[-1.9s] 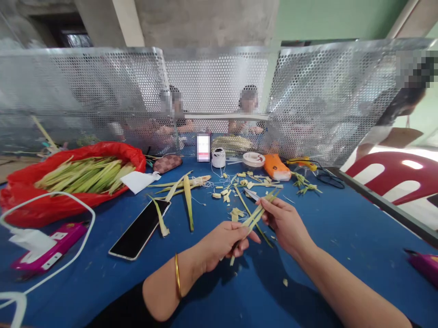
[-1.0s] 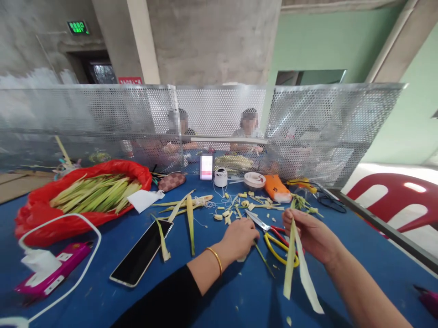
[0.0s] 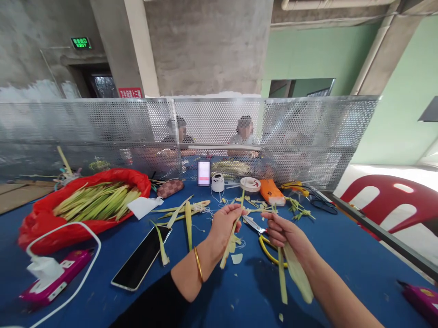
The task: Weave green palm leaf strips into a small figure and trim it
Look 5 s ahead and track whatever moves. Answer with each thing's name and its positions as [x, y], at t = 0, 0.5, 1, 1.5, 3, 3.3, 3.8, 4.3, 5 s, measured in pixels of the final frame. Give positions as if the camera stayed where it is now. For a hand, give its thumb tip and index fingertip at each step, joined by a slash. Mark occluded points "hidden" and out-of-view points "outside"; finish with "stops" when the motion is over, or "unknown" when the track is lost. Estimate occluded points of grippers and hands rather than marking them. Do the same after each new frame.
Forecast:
wide pale palm leaf bunch: [287, 259] [274, 244] [273, 252] [271, 255] [263, 279] [259, 283] stops
long narrow green leaf strip: [233, 230] [266, 236] hidden hidden [229, 224] [225, 227] [235, 233] [223, 221] [222, 221]
left hand: [243, 208]/[241, 207] [269, 241]/[267, 244] [275, 259]/[269, 262] [276, 264]/[276, 272] [238, 227]/[236, 234] [242, 232]/[242, 239] [235, 233]/[236, 239] [224, 222]/[226, 229] [225, 221]/[227, 228]
right hand: [272, 214]/[263, 215] [276, 208]/[277, 216] [278, 207]/[277, 215] [273, 209]/[271, 215] [252, 230]/[249, 227] [245, 236]/[243, 242] [262, 234]/[258, 233] [266, 240]/[258, 223] [246, 242]/[245, 236]

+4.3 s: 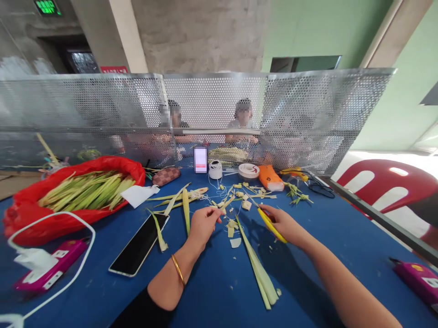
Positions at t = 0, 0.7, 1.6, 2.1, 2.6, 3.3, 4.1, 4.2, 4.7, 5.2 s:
long narrow green leaf strip: [220, 208] [220, 208] [249, 257] [247, 274] stops
red and yellow scissors: [266, 217] [258, 228] [271, 233] [268, 240] stops
cream leaf piece: [173, 201] [173, 201] [173, 201] [173, 201] [173, 201] [173, 201] [174, 195] [171, 183] [246, 207] [249, 213]
thin yellowish leaf offcut: [261, 196] [261, 196] [261, 196] [261, 196] [265, 173] [253, 190] stops
left hand: [222, 209]/[224, 215] [223, 208]/[224, 214] [248, 252]/[257, 261] [244, 265]/[253, 269] [248, 256]/[251, 263] [238, 237]/[240, 241] [167, 203]/[171, 203] [166, 196]/[169, 196] [240, 225]/[240, 225] [173, 212]/[166, 217]
right hand: [264, 225]/[256, 209] [245, 228]/[243, 222] [276, 238]/[263, 230] [264, 191]/[265, 187] [270, 181]/[273, 187] [261, 196]/[260, 193] [252, 231]/[250, 229] [253, 229]/[251, 226] [240, 217]/[242, 220] [243, 218]/[249, 226]

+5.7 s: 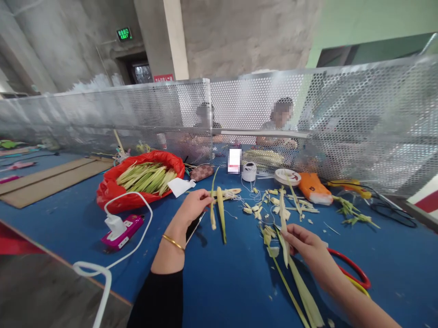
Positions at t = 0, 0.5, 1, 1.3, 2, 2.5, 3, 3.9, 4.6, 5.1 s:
cream leaf piece: [283, 223] [297, 211] stops
tapered green leaf with pale base: [212, 200] [269, 239] [293, 231] [293, 225] [266, 218] [267, 221] [269, 226] [266, 229] [263, 224] [265, 221]
left hand: [213, 200]/[211, 204] [278, 226]/[270, 230] [286, 242]/[285, 249] [282, 237]/[283, 242] [279, 235]/[272, 237] [287, 241]/[277, 238] [273, 229]/[270, 228] [259, 210]/[255, 211] [244, 200]/[246, 203] [244, 198]/[245, 203]
right hand: [279, 230]/[285, 242] [290, 216]/[287, 214] [305, 214]/[308, 224] [295, 222]/[291, 218] [275, 247]/[276, 249] [273, 243]/[278, 247] [272, 242]/[279, 248] [284, 246]/[283, 247] [286, 238]/[285, 246] [285, 232]/[289, 239]

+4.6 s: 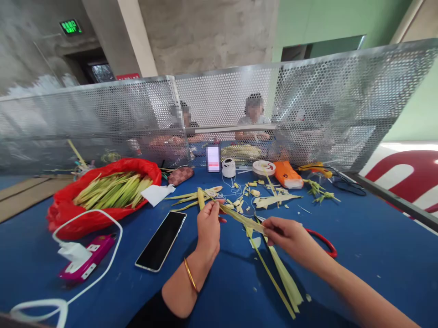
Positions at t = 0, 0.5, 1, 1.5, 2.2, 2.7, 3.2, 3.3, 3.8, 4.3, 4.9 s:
red and yellow scissors: [301, 236] [301, 236] [301, 236] [301, 236] [292, 237] [289, 228] [281, 235] [280, 234] [278, 235] [284, 223] [288, 230]
tapered green leaf with pale base: [242, 220] [243, 216] [256, 214] [255, 223] [241, 210] [234, 202] [245, 210] [244, 210] [243, 209] [240, 209] [262, 233]
right hand: [264, 229]/[265, 237] [262, 224]/[266, 229] [273, 218]/[271, 224] [270, 218]/[267, 225] [308, 244]/[288, 231] [283, 237]/[273, 213] [269, 240]/[263, 226] [268, 239]/[262, 226] [266, 238]/[260, 225] [278, 226]/[279, 218] [269, 228]/[270, 239]

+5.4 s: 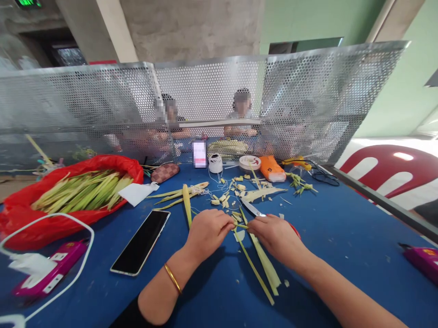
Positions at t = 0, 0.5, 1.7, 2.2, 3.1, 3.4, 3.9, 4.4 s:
wide pale palm leaf bunch: [264, 257] [264, 257] [242, 245] [218, 225] [236, 244] [229, 221] [224, 215] [240, 213]
long narrow green leaf strip: [254, 268] [254, 268] [254, 268] [254, 270] [235, 246] hidden hidden hidden
tapered green leaf with pale base: [241, 227] [232, 220] [240, 249] hidden hidden hidden hidden hidden
left hand: [234, 223]/[237, 227] [231, 210]/[235, 213] [245, 228]/[254, 233] [224, 217]/[230, 216] [241, 232]/[247, 235] [240, 217]/[242, 224] [242, 219]/[238, 238] [252, 228]/[245, 247]
right hand: [253, 227]/[249, 232] [245, 230]/[250, 245] [241, 227]/[246, 235] [255, 260]/[256, 262] [243, 235]/[247, 241] [247, 226]/[248, 227] [247, 225]/[248, 228] [248, 226]/[243, 217]

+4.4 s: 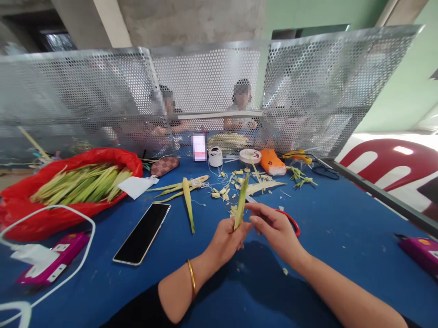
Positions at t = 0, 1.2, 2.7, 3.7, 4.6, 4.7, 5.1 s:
wide pale palm leaf bunch: [241, 204] [248, 239] [241, 226] [180, 195] [177, 220] [178, 221] [205, 240]
left hand: [252, 220]/[245, 238] [253, 224]/[261, 246] [230, 194]/[234, 193] [199, 187]/[201, 190] [192, 185]/[194, 188] [194, 187]/[196, 189] [222, 205]/[223, 207]
right hand: [248, 218]/[243, 210] [259, 210]/[261, 215] [238, 236]/[233, 244] [255, 228]/[251, 224] [235, 200]/[236, 203] [238, 193]/[240, 197] [234, 199]/[235, 203]

